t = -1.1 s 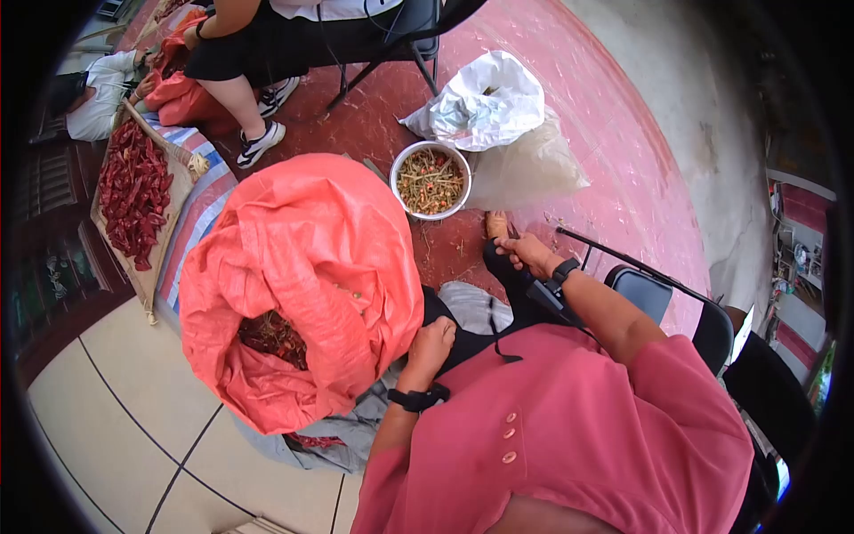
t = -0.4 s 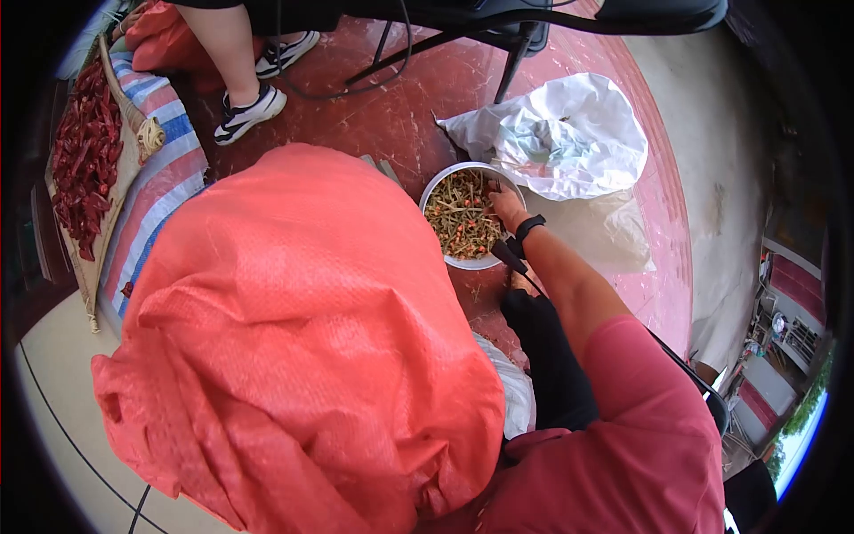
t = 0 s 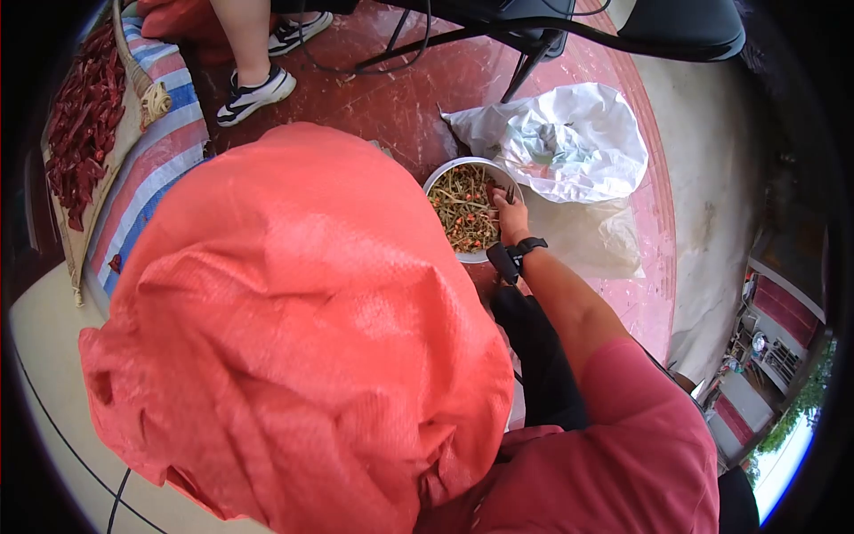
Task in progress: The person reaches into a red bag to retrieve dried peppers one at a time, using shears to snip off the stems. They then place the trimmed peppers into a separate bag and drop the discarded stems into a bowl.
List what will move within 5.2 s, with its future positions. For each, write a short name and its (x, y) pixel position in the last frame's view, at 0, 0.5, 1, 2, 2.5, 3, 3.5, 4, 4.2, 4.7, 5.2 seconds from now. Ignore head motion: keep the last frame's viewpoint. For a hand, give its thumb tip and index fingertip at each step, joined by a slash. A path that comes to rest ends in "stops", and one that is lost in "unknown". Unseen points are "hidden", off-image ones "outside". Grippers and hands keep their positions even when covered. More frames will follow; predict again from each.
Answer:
small black shears: (510, 195) (586, 340) hidden outside outside outside hidden hidden hidden hidden hidden
pale pepper stem: hidden hidden (250, 498) (250, 498) (257, 507) outside hidden hidden hidden hidden hidden
left hand: (437, 411)/(437, 405) (427, 441)/(420, 429) outside (265, 489)/(262, 485) (278, 495)/(277, 492) outside (251, 512)/(240, 509) (252, 486)/(245, 482) (252, 483)/(249, 481) outside outside
right hand: (495, 197)/(495, 189) (590, 296)/(582, 270) unknown

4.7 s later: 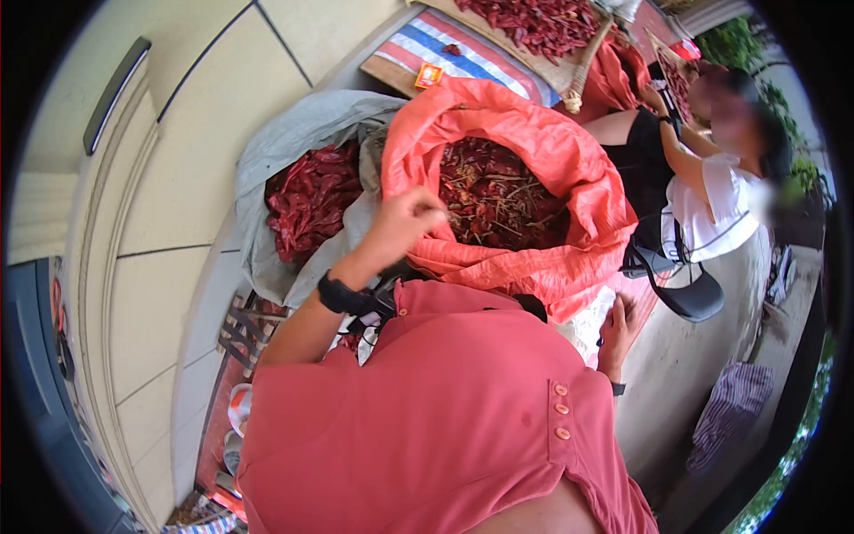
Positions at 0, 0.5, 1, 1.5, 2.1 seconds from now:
small black shears: hidden (625, 296) (631, 316) (620, 257) (623, 246)
dried red pepper with stem: hidden (582, 258) (581, 240) (589, 235) (587, 243)
left hand: (443, 215)/(444, 213) (594, 276)/(592, 273) (578, 256)/(608, 207) (596, 245)/(618, 195) (585, 252)/(582, 248)
right hand: (616, 304)/(613, 298) (612, 285)/(612, 285) (624, 303)/(624, 306) (597, 248)/(602, 240) (613, 233)/(607, 239)

